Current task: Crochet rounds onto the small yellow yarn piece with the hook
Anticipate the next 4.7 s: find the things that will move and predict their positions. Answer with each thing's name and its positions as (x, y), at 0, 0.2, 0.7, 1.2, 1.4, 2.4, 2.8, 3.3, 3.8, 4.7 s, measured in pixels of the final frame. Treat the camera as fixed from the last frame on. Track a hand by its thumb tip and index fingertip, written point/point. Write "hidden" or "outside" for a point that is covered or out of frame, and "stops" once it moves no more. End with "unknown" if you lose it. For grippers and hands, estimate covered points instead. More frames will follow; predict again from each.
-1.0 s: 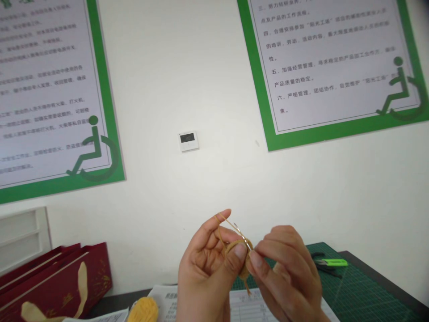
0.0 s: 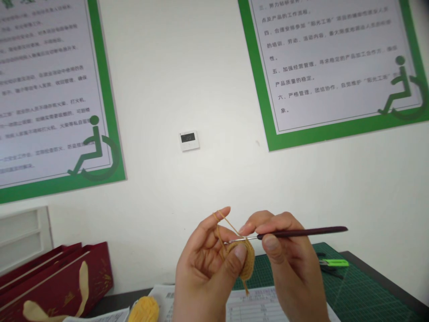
crochet hook with dark red handle: (287, 233) (292, 229) (304, 229) (296, 287) (305, 280) (264, 222) (278, 279) (279, 230) (276, 229) (325, 250)
small yellow crocheted piece: (245, 259) (245, 259) (245, 258) (245, 257) (246, 266) (243, 257) (243, 258) (240, 269) (245, 258) (246, 257)
left hand: (246, 241)/(227, 210) (247, 240)/(228, 211) (249, 241)/(227, 213) (247, 242)/(226, 216) (250, 248)/(229, 214) (245, 238)/(223, 206) (245, 241)/(222, 206) (243, 255)/(234, 211) (246, 239)/(221, 203) (247, 242)/(224, 208)
right hand: (266, 234)/(260, 237) (276, 231)/(270, 234) (281, 231)/(275, 233) (273, 264)/(258, 261) (268, 261)/(259, 259) (258, 212)/(259, 239) (253, 248)/(249, 257) (283, 222)/(272, 239) (264, 230)/(256, 233) (279, 245)/(270, 245)

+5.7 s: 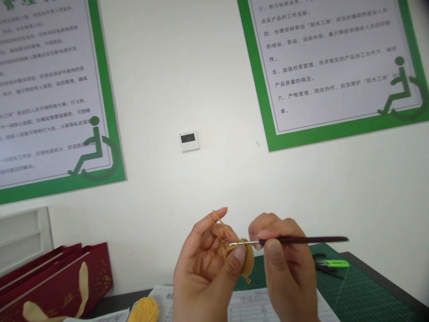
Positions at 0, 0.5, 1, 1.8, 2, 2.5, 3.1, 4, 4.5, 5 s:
crochet hook with dark red handle: (287, 240) (268, 232) (314, 276) (267, 228) (274, 278) (285, 229) (282, 221) (270, 273) (260, 228) (301, 255)
small yellow crocheted piece: (245, 258) (246, 255) (246, 258) (243, 258) (243, 259) (240, 268) (245, 259) (242, 257) (243, 255) (246, 266)
left hand: (246, 242)/(223, 211) (249, 246)/(219, 214) (250, 241)/(222, 204) (247, 240)/(225, 208) (247, 244)/(225, 209) (245, 252)/(237, 214) (247, 239)/(229, 211) (249, 241)/(228, 210) (247, 238)/(228, 210) (252, 253)/(243, 217)
right hand: (273, 238)/(264, 244) (272, 229)/(264, 239) (265, 251)/(259, 249) (259, 222)/(262, 239) (252, 251)/(246, 262) (289, 225)/(279, 241) (275, 220)/(266, 226) (254, 251)/(246, 261) (252, 218)/(257, 239) (277, 249)/(272, 246)

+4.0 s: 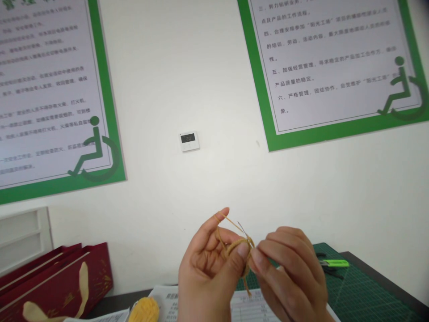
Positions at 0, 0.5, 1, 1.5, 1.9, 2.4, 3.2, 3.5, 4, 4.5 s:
crochet hook with dark red handle: (271, 273) (261, 228) (303, 255) (271, 227) (272, 238) (264, 228) (257, 229) (251, 226) (247, 225) (247, 227)
small yellow crocheted piece: (244, 257) (244, 254) (248, 266) (243, 251) (244, 250) (247, 250) (236, 246) (232, 243) (228, 242) (227, 243)
left hand: (250, 241)/(229, 210) (248, 238)/(229, 210) (254, 252)/(244, 217) (250, 241)/(232, 215) (252, 237)/(231, 211) (248, 240)/(236, 216) (229, 227)/(222, 213) (225, 226)/(217, 210) (219, 226)/(213, 211) (219, 225)/(213, 211)
right hand: (255, 250)/(248, 261) (253, 218)/(258, 239) (278, 249)/(274, 245) (256, 221)/(254, 232) (249, 230)/(244, 236) (249, 227)/(245, 231) (238, 225)/(238, 237) (240, 225)/(237, 229) (236, 241)/(238, 245) (233, 247)/(234, 246)

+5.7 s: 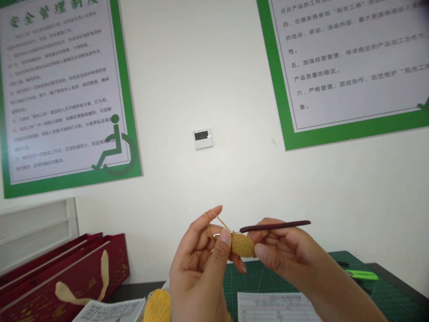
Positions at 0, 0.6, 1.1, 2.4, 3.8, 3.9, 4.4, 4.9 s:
crochet hook with dark red handle: (263, 227) (270, 226) (274, 230) stops
small yellow crocheted piece: (242, 245) (249, 243) stops
left hand: (230, 229)/(220, 208) (237, 226)/(227, 207) (242, 229)/(228, 209) stops

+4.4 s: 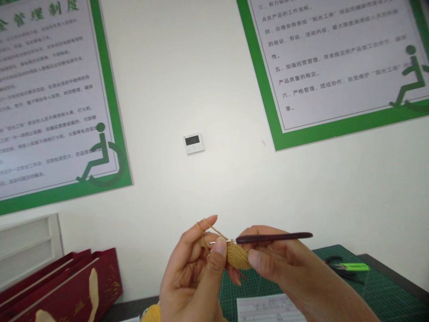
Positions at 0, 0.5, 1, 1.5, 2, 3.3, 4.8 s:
crochet hook with dark red handle: (261, 238) (260, 236) (261, 237) (264, 236) (264, 235) (284, 221) (306, 295)
left hand: (227, 239)/(214, 219) (227, 237)/(214, 219) (229, 238)/(215, 220) (232, 241)/(219, 221) (246, 251)/(220, 216) (240, 251)/(215, 219) (244, 255)/(215, 216)
right hand: (247, 254)/(240, 260) (245, 256)/(240, 253) (245, 254)/(243, 254) (245, 242)/(244, 241) (244, 236)/(238, 239) (271, 223)/(259, 231) (253, 257)/(247, 270)

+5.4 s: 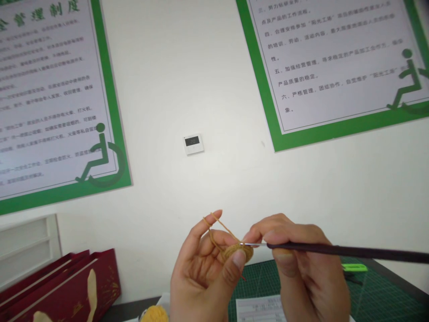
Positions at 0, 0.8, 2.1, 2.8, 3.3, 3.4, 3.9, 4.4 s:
crochet hook with dark red handle: (328, 250) (322, 236) (323, 273) (294, 243) (293, 275) (324, 270) (271, 227) (277, 279)
small yellow crocheted piece: (239, 252) (239, 251) (240, 247) (241, 248) (240, 244) (240, 244) (245, 256) (244, 264)
left hand: (247, 246)/(218, 214) (248, 246)/(217, 212) (249, 245)/(214, 212) (249, 248)/(214, 210) (248, 242)/(202, 205) (248, 242)/(203, 204) (247, 248)/(217, 206) (252, 257)/(233, 213)
right hand: (278, 246)/(267, 246) (278, 238)/(268, 240) (276, 254)/(264, 253) (254, 244)/(258, 247) (256, 253)/(249, 250) (264, 251)/(260, 247) (263, 219)/(264, 245) (250, 259)/(240, 264)

